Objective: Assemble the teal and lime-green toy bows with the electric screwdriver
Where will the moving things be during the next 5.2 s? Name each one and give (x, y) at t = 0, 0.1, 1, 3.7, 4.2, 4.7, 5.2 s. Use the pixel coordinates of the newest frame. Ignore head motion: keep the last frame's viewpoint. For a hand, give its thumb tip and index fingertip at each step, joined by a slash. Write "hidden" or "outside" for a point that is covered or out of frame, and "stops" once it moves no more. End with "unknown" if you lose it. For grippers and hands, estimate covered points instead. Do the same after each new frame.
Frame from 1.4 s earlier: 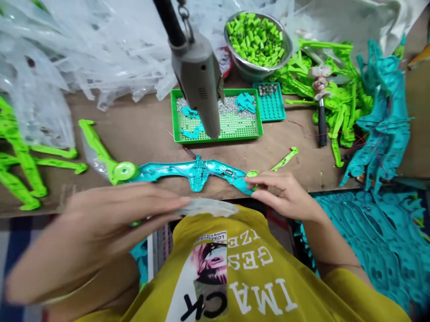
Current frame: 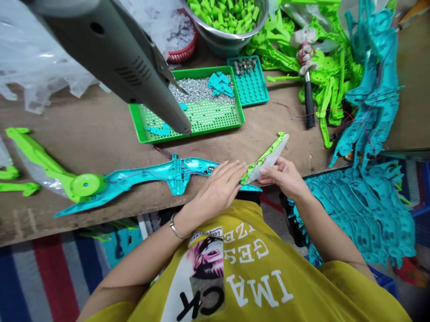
lime-green bow limb cover with round hub: hidden hidden hidden hidden (237, 160) (260, 190) (270, 155)
left hand: (239, 185)/(250, 169) (239, 185)/(250, 169) (244, 188)/(252, 175) (241, 189)/(255, 181) (249, 197)/(256, 177) (242, 214)/(248, 192) (255, 177)/(262, 167)
right hand: (258, 169)/(262, 163) (258, 169)/(263, 163) (273, 133)/(281, 143) unknown

